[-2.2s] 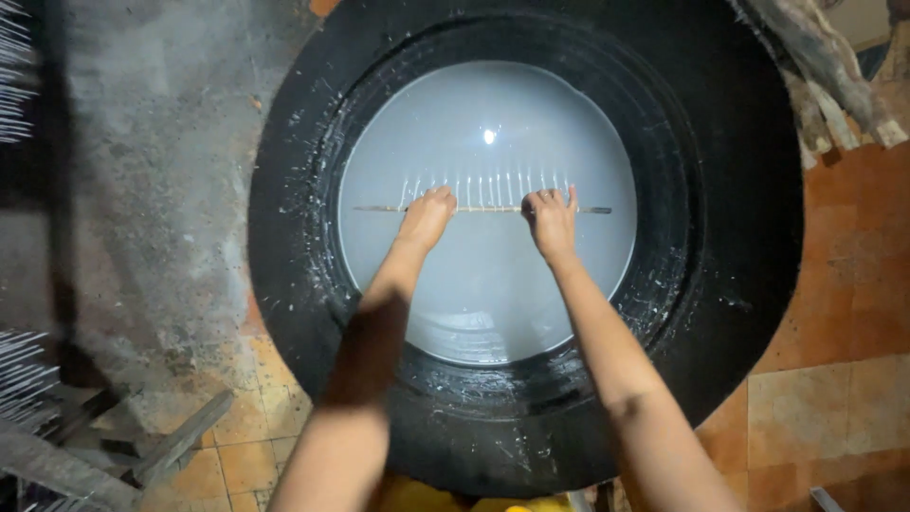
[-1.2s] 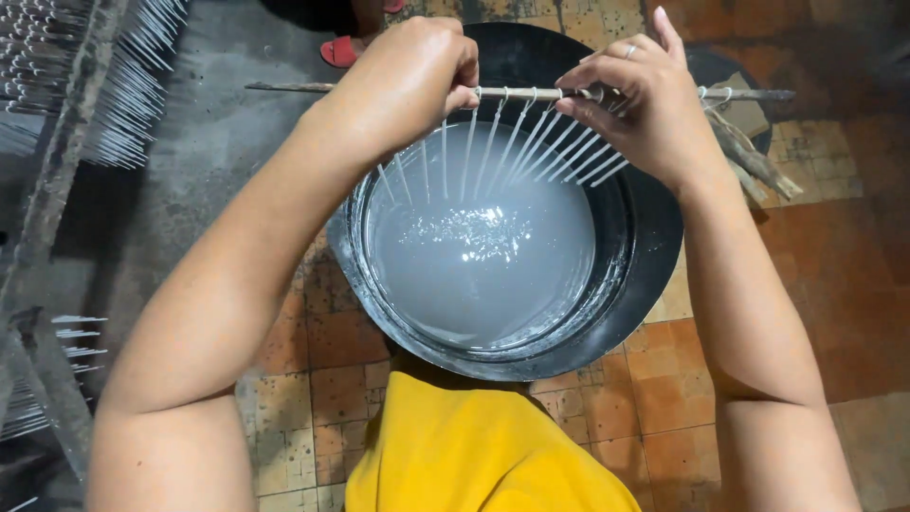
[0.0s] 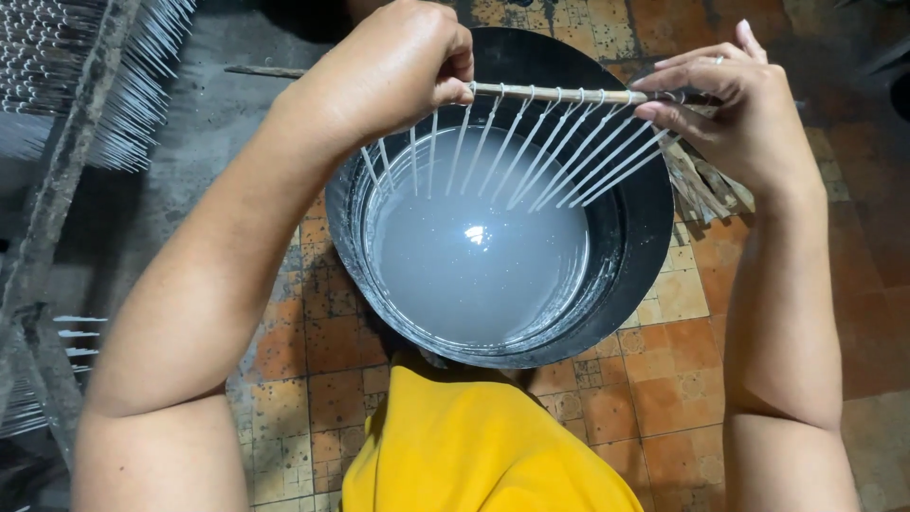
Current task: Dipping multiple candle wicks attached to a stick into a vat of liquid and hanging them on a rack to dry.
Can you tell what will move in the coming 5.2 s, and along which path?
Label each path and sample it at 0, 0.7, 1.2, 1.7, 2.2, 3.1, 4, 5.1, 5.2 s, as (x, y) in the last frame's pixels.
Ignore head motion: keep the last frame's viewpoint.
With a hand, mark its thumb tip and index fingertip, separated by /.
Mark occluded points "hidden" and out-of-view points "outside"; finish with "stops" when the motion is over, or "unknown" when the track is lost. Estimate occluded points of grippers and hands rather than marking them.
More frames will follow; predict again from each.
pale wooden stick with candle wicks: (512, 90) (506, 120) (480, 193) (471, 232) (473, 209) (504, 72) (505, 92) (498, 117) (494, 115)
left hand: (473, 98)/(462, 96) (467, 127)/(462, 119) (452, 194)/(450, 191) (447, 232)/(445, 231) (450, 209)/(447, 207) (468, 81)/(459, 48) (481, 105)/(479, 69) (465, 124)/(459, 117) (464, 122)/(459, 116)
right hand: (639, 121)/(644, 91) (568, 131)/(576, 120) (519, 200)/(525, 195) (508, 239)/(512, 233) (522, 217)/(526, 210) (606, 90)/(614, 79) (610, 106)/(616, 94) (562, 122)/(565, 113) (552, 120)/(556, 113)

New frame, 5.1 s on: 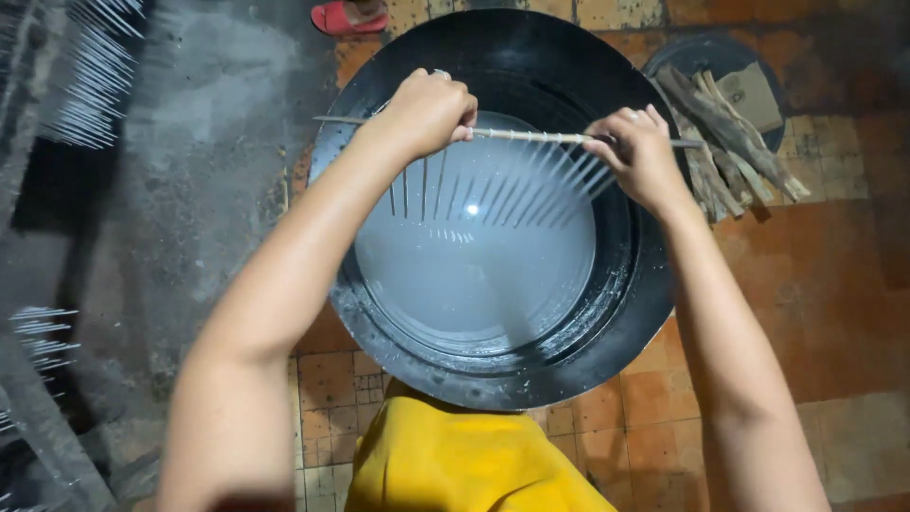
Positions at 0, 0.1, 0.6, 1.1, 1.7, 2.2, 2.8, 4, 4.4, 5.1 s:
pale wooden stick with candle wicks: (509, 135) (504, 126) (477, 202) (468, 227) (470, 241) (491, 220) (559, 218) (473, 215) (467, 242) (511, 142)
left hand: (469, 139)/(463, 131) (468, 130)/(463, 123) (451, 202)/(450, 198) (446, 225)/(445, 224) (446, 240)/(443, 238) (458, 219)/(450, 215) (474, 231)/(453, 227) (446, 215)/(445, 209) (442, 241)/(440, 238) (461, 142)/(458, 136)
right hand: (584, 149)/(588, 137) (570, 137)/(576, 128) (518, 207)/(524, 201) (509, 234)/(513, 230) (513, 248)/(517, 244) (555, 232)/(563, 220) (682, 240)/(695, 220) (519, 220)/(527, 214) (508, 247)/(513, 242) (592, 157)/(596, 145)

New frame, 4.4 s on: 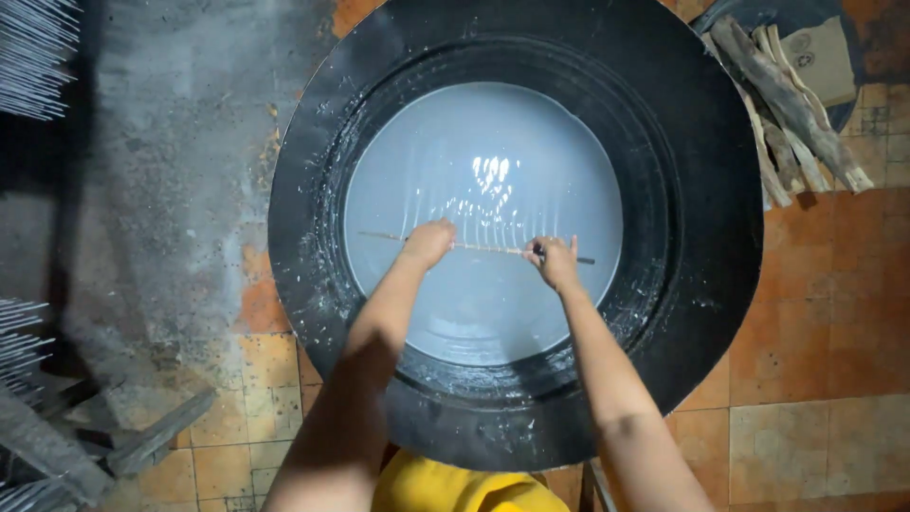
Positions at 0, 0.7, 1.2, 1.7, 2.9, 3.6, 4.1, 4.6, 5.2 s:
pale wooden stick with candle wicks: (478, 247) (542, 194) (639, 243) (622, 327) outside hidden hidden outside outside
left hand: (449, 245)/(447, 241) (475, 184)/(472, 180) (515, 245)/(493, 187) (483, 346)/(457, 314) outside unknown
right hand: (523, 256)/(530, 250) (653, 223)/(660, 207) (853, 285)/(873, 266) (844, 351)/(882, 335) outside (239, 288)/(254, 287) (217, 224)/(229, 217) (213, 227)/(227, 217) (248, 240)/(263, 232)

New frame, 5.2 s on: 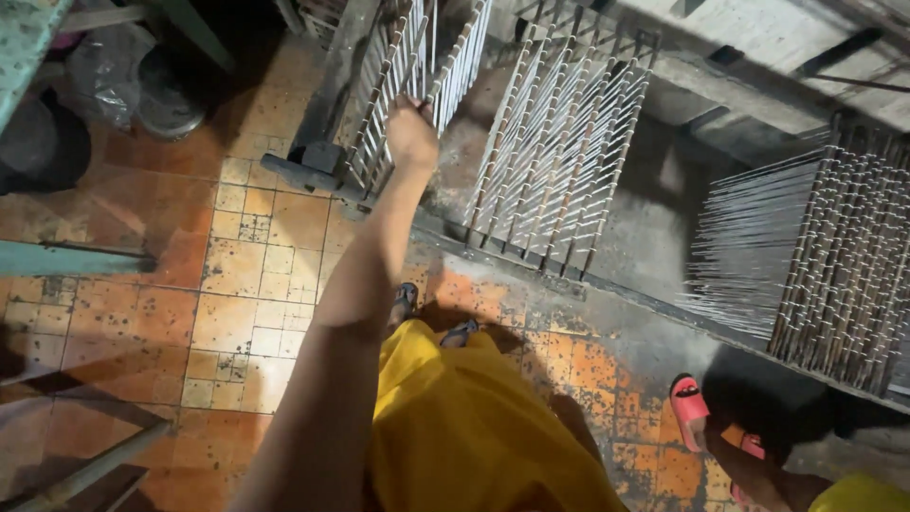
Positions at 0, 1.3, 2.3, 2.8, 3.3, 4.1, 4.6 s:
pale wooden stick with candle wicks: (445, 74) (420, 100) (416, 92) (415, 86) (406, 83) (411, 82) (415, 86)
left hand: (423, 107)/(415, 103) (410, 122)/(400, 119) (391, 172)/(399, 159) (381, 167)/(387, 152) (363, 193)/(368, 183) (372, 213)/(382, 203) (377, 212)/(380, 199)
right hand: (548, 402)/(550, 411) (526, 382)/(525, 374) (357, 247)/(361, 216) (362, 246)/(358, 212) (388, 260)/(388, 257) (440, 252)/(441, 244) (466, 257)/(461, 247)

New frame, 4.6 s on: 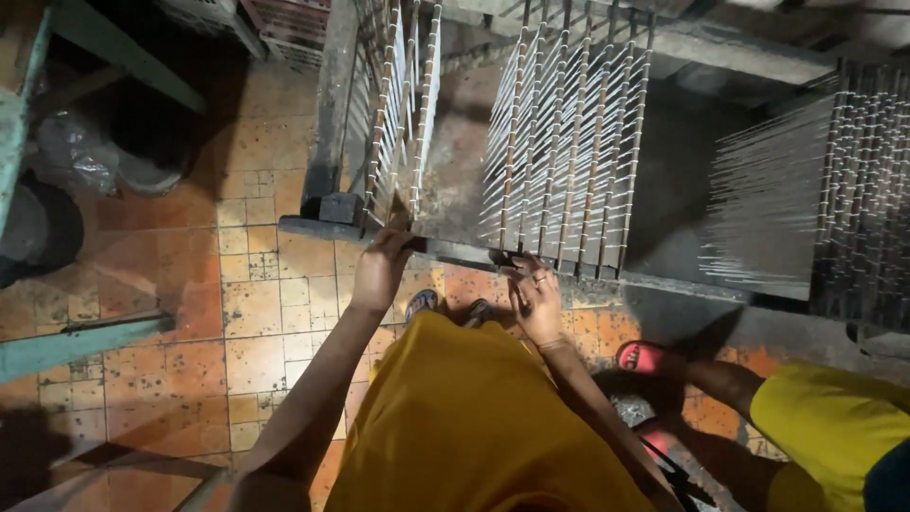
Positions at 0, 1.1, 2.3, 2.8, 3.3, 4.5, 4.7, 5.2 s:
brown wooden stick with candle wicks: (515, 125) (516, 117) hidden outside outside outside outside outside
left hand: (412, 250)/(412, 237) (497, 159)/(486, 158) unknown
right hand: (513, 280)/(507, 272) (508, 271)/(517, 235) (489, 483)/(506, 467) outside outside outside outside outside

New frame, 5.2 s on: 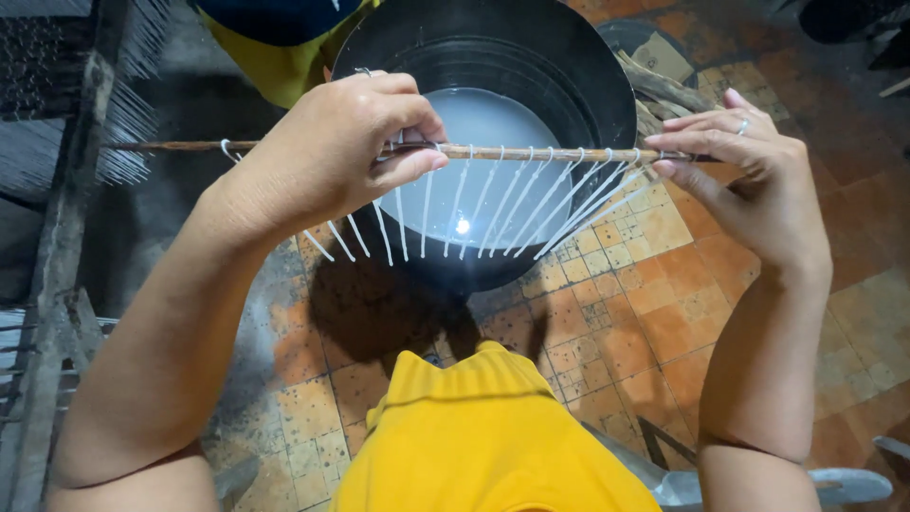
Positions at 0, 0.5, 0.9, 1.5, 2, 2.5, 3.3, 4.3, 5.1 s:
brown wooden stick with candle wicks: (466, 151) (519, 48) (546, 10) (483, 63) (465, 168) (461, 179) (477, 63) outside (506, 11)
left hand: (439, 165)/(436, 146) (515, 55)/(504, 34) (514, 18)/(505, 7) (451, 73)/(443, 74) (436, 169)/(436, 174) (436, 183)/(436, 186) (445, 73)/(436, 72) (453, 15)/(448, 5) (457, 26)/(454, 18)
right hand: (654, 169)/(652, 147) (702, 48)/(703, 28) outside (553, 49)/(557, 41) (514, 161)/(517, 156) (510, 172)/(514, 165) (555, 50)/(561, 40) (562, 3)/outside (590, 5)/outside

